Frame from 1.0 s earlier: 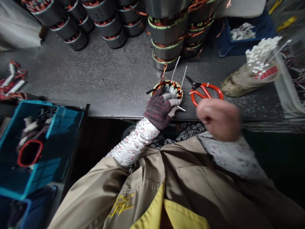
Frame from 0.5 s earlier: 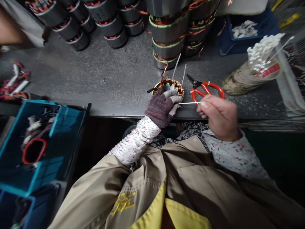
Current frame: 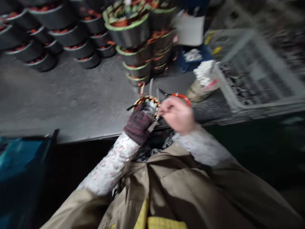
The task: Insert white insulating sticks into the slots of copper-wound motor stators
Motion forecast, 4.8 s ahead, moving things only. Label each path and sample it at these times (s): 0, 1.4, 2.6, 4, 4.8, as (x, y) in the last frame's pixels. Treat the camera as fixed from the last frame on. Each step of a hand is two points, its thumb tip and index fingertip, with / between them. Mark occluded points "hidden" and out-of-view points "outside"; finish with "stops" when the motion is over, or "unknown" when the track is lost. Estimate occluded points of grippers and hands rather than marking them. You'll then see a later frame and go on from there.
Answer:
copper-wound stator: (147, 108) (143, 113) (133, 111) (96, 101) (93, 103)
red-handled scissors: (175, 97) (168, 111) (168, 100) (172, 99) (171, 101)
white insulating stick: (157, 114) (145, 112) hidden hidden hidden
left hand: (156, 123)/(153, 120) (149, 130)/(142, 121) (143, 121)/(137, 116) (109, 94)/(91, 84) (151, 35)/(132, 40)
right hand: (161, 102)/(166, 112) (162, 112)/(162, 102) (170, 106)/(167, 97) (171, 106)/(166, 103) (170, 106)/(167, 105)

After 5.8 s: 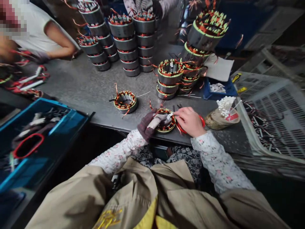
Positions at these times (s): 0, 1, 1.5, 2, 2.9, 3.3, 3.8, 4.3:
left hand: (159, 121)/(164, 120) (171, 132)/(170, 121) (172, 133)/(170, 130) (171, 132)/(169, 129) (171, 132)/(170, 117) (172, 131)/(170, 115) (171, 126)/(171, 123) (171, 127)/(172, 123)

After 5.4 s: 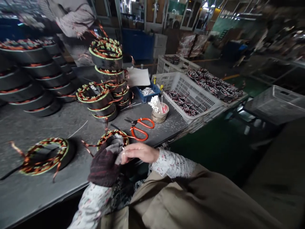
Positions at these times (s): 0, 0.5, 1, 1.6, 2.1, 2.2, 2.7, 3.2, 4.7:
copper-wound stator: (113, 144) (116, 144) (118, 145) (120, 143) (116, 143) (116, 143) (114, 145) (113, 142) (120, 141)
white insulating stick: (123, 150) hidden hidden (123, 127) (117, 124) (117, 124) (114, 127) (116, 124) hidden
white insulating stick: hidden hidden hidden (161, 107) (143, 149) (139, 147) (127, 148) (127, 146) (121, 122)
left hand: (121, 153)/(121, 148) (128, 154)/(129, 148) (114, 155)/(116, 155) (121, 156)/(120, 155) (127, 153)/(124, 150) (127, 153)/(124, 149) (126, 149)/(114, 135) (125, 150)/(127, 145) (133, 149)/(133, 142)
right hand: (126, 153)/(130, 159) (113, 133)/(118, 140) (124, 155)/(123, 154) (161, 113)/(162, 112) (149, 156)/(147, 158) (150, 164)/(147, 167) (135, 150)/(135, 153) (128, 147)/(131, 152) (119, 137)/(125, 139)

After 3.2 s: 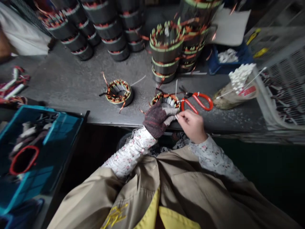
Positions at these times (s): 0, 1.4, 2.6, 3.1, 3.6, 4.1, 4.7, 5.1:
white insulating stick: (176, 87) hidden (173, 85) stops
white insulating stick: (177, 116) (186, 87) (185, 83) stops
white insulating stick: hidden hidden (217, 99) (184, 127) (187, 128) (181, 125) (180, 118) (177, 118)
left hand: (175, 118)/(176, 114) (179, 121)/(180, 115) (177, 120)/(170, 116) (175, 119)/(174, 105) (177, 118)/(173, 97) (174, 119)/(172, 99) (176, 115)/(177, 112) (176, 118)/(178, 113)
right hand: (178, 117)/(178, 123) (180, 102)/(180, 107) (211, 129)/(210, 129) (196, 138)/(191, 141) (210, 126)/(187, 129) (173, 118)/(177, 120) (183, 119)/(180, 124) (176, 119)/(181, 125)

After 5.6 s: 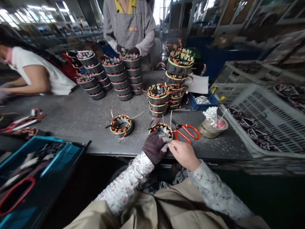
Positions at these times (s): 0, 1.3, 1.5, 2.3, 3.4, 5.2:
copper-wound stator: (161, 134) (162, 135) (161, 136) (159, 138) hidden (114, 110)
copper-wound stator: (158, 94) (158, 94) (158, 94) (158, 94) (158, 94) (162, 136)
red-handled scissors: (185, 131) (184, 132) (190, 137) (192, 146) (188, 137) (187, 138)
left hand: (168, 145)/(170, 141) (171, 151)/(167, 136) unknown
right hand: (169, 144)/(175, 152) (188, 139)/(180, 130) (187, 137)/(183, 129) (183, 146)/(180, 137) (183, 141)/(184, 135) (186, 141)/(188, 138)

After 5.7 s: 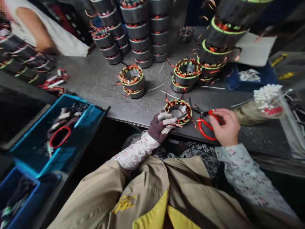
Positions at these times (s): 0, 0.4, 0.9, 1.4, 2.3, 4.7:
red-handled scissors: (207, 121) (205, 127) stops
left hand: (170, 124)/(173, 120) (186, 156)/(189, 151) (186, 122)/(184, 113) (186, 123)/(180, 119) (186, 124)/(183, 119) (186, 126)/(189, 108)
right hand: (208, 116)/(208, 114) (175, 108)/(183, 109) (190, 102)/(186, 103) (192, 108)/(190, 111) (178, 107)/(191, 104) unknown

